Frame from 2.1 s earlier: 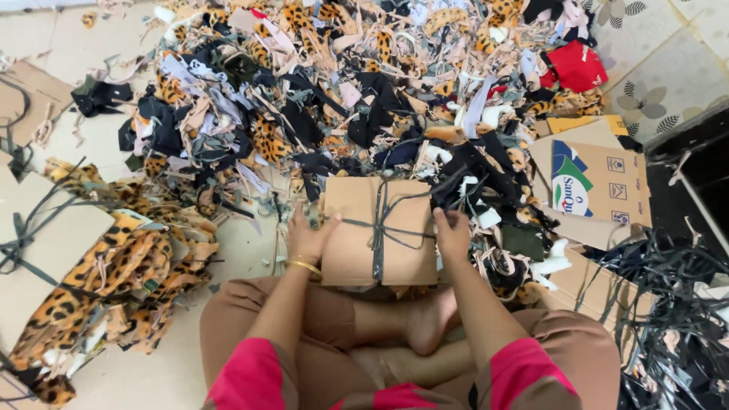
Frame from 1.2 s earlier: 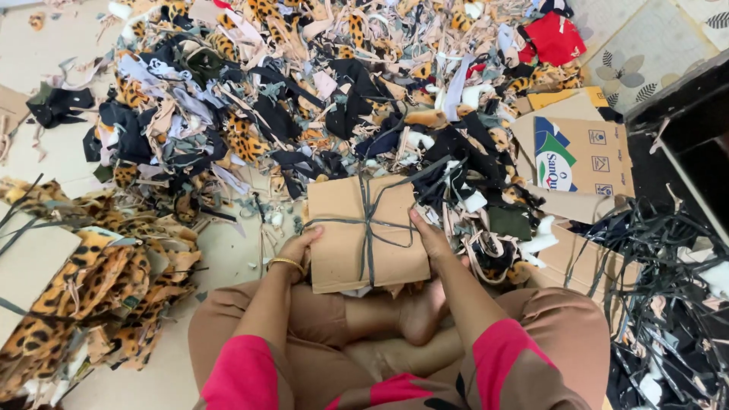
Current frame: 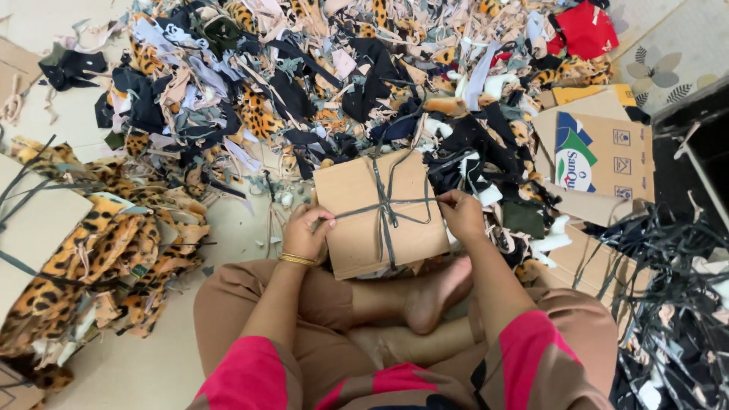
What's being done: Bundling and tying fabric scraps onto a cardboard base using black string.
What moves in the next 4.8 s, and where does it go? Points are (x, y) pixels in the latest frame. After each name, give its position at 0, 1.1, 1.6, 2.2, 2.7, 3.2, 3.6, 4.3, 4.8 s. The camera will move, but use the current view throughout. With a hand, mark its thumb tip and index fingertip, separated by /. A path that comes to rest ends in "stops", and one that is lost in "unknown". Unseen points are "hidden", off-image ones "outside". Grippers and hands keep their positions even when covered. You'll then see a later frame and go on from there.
tied cardboard bundle of fabric scraps: (382, 214) (386, 198) (381, 213) (374, 213) (361, 195) (210, 188) outside outside outside
left hand: (333, 222)/(329, 216) (333, 225)/(315, 177) (328, 235)/(310, 191) (324, 209)/(335, 215) (305, 198)/(320, 199) (133, 228)/(162, 205) outside outside outside
right hand: (440, 205)/(440, 201) (438, 229)/(444, 193) (432, 243)/(450, 201) (435, 213)/(424, 221) (427, 198)/(432, 190) (326, 180)/(326, 151) (118, 233)/(99, 153) (9, 243)/(2, 152) (13, 238)/outside

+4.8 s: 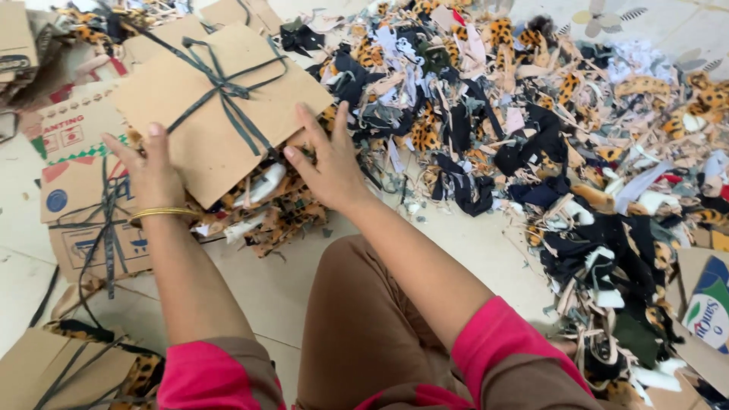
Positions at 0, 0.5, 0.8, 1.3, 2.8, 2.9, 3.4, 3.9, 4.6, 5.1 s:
tied cardboard bundle of fabric scraps: (222, 112) (206, 113) (200, 107) (186, 114) (205, 154) (205, 154) (151, 182) (300, 187) stops
loose black string: hidden hidden hidden (432, 266) (401, 203) (400, 197) (384, 233) (388, 220) (393, 203) (393, 203)
left hand: (154, 127)/(113, 134) (280, 149)/(226, 105) (268, 135)/(216, 98) (270, 159)/(243, 95) (384, 194)/(371, 198) (337, 157)/(328, 172) (256, 172)/(226, 162) (344, 200)/(339, 162) (330, 253)/(322, 241) (433, 235)/(423, 208)
right hand: (286, 149)/(301, 102) (280, 162)/(286, 117) (300, 165)/(313, 115) (412, 232)/(422, 199) (417, 217)/(422, 216) (427, 226)/(431, 227) (407, 237)/(406, 236) (379, 252)/(375, 222) (612, 341)/(669, 319) (598, 312)/(636, 302)

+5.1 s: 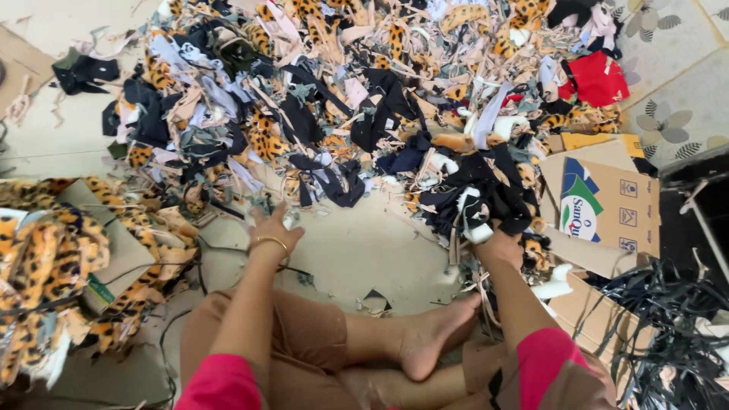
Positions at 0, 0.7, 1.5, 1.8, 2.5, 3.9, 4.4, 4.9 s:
black-handled scissors: hidden hidden hidden hidden (404, 285) hidden (416, 267) (479, 273)
white fabric scrap: (552, 285) (552, 285) (552, 285) (552, 285) (564, 288) (439, 214) stops
leopard-print and black scrap clump: hidden hidden hidden (502, 311) (507, 305) (407, 241) stops
left hand: (302, 235)/(284, 211) (373, 229)/(370, 214) (325, 265)/(274, 233) (384, 272)/(365, 230) (403, 268)/(405, 261) (399, 262)/(391, 242) (387, 261)/(394, 247) (379, 260)/(375, 242)
right hand: (469, 241)/(495, 217) (503, 264)/(513, 260) (465, 275)/(489, 260) (461, 234)/(482, 238) (501, 320)/(545, 279) (434, 267)/(435, 260) (425, 265)/(418, 259) (475, 260)/(483, 263)

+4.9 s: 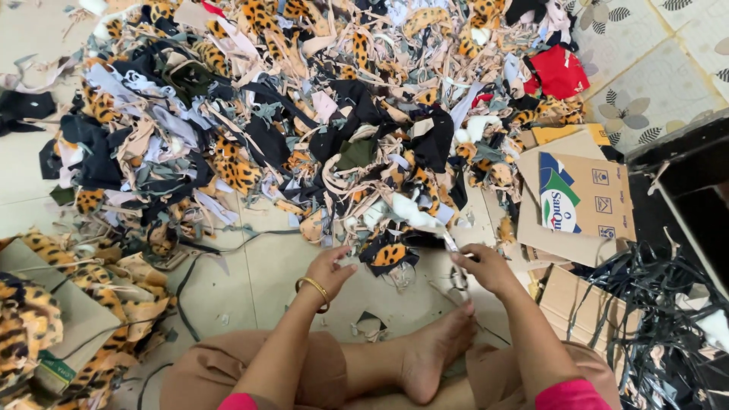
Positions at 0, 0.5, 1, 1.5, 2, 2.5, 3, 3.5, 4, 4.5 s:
black-handled scissors: (457, 269) (394, 264) (413, 289) (417, 283) (440, 269) (394, 246) (390, 258) (451, 230) (370, 263) (364, 260)
left hand: (355, 267)/(349, 248) (384, 264)/(386, 260) (340, 227)/(345, 228) (341, 280)/(335, 277) (351, 256)/(348, 249) (340, 240)/(344, 239) (325, 237)/(325, 237) (337, 245)/(335, 244) (340, 246)/(337, 252) (339, 245)/(337, 251)
right hand: (452, 257)/(459, 258) (399, 267)/(391, 256) (420, 276)/(414, 274) (432, 286)/(436, 281) (438, 279)/(438, 268) (419, 249)/(398, 235) (399, 268)/(389, 250) (456, 243)/(455, 226) (367, 269)/(365, 261) (361, 268)/(355, 256)

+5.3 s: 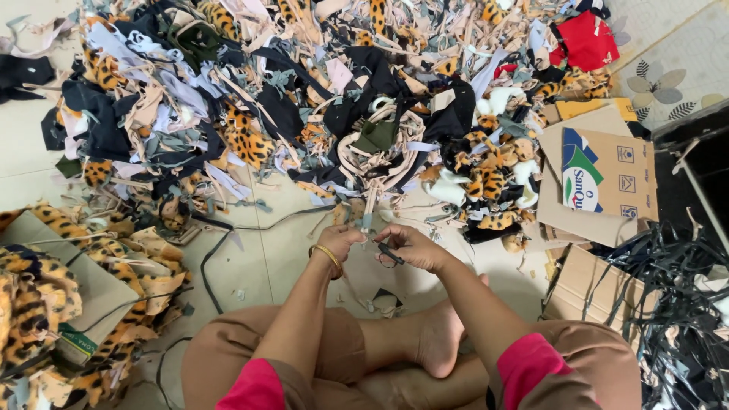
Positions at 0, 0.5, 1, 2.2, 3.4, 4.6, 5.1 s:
black-handled scissors: (383, 247) (379, 242) (376, 208) (429, 198) (440, 261) (405, 296) (403, 296)
tangle of long beige fabric strips: (379, 157) (379, 158) (381, 152) (391, 188) (401, 186) (398, 194) (395, 198)
left hand: (363, 235)/(359, 238) (373, 250)/(371, 249) (325, 199)/(304, 188) (384, 265)/(386, 249) (380, 254)/(379, 254) (370, 272)/(364, 273) (365, 268)/(359, 267)
right hand: (378, 258)/(377, 245) (378, 256)/(374, 240) (380, 219)/(385, 194) (417, 196)/(425, 186) (425, 264)/(434, 250) (401, 312)/(397, 288) (397, 312)/(404, 288)

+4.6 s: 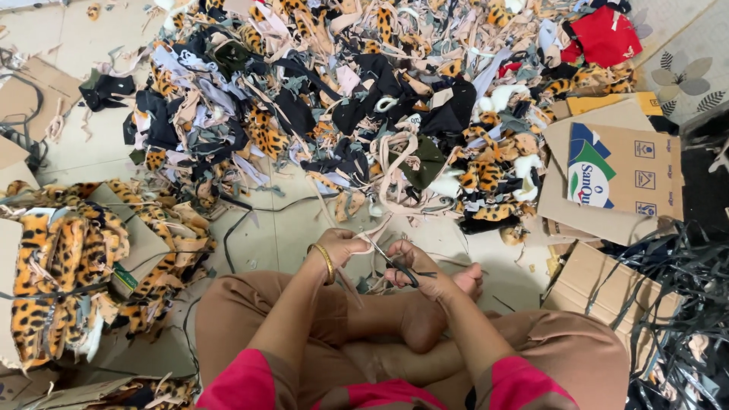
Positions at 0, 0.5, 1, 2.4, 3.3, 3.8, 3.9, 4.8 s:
black-handled scissors: (393, 262) (392, 263) (391, 267) (404, 252) (418, 242) (555, 216) (521, 217) (415, 228)
tangle of long beige fabric strips: (395, 177) (394, 181) (396, 180) (397, 180) (396, 178) (460, 193) (455, 197) (445, 204)
left hand: (368, 243)/(365, 247) (364, 240)/(362, 242) (370, 255)/(370, 253) (375, 273)/(376, 276) (391, 257)/(394, 237) (335, 258)/(340, 247) (334, 263)/(344, 252) (392, 240)/(391, 235)
right hand: (386, 273)/(388, 257) (385, 275)/(395, 257) (384, 281)/(392, 261) (400, 266)/(412, 251) (415, 232)/(407, 231) (576, 208)/(539, 188) (517, 194)/(498, 189) (411, 228)/(408, 202)

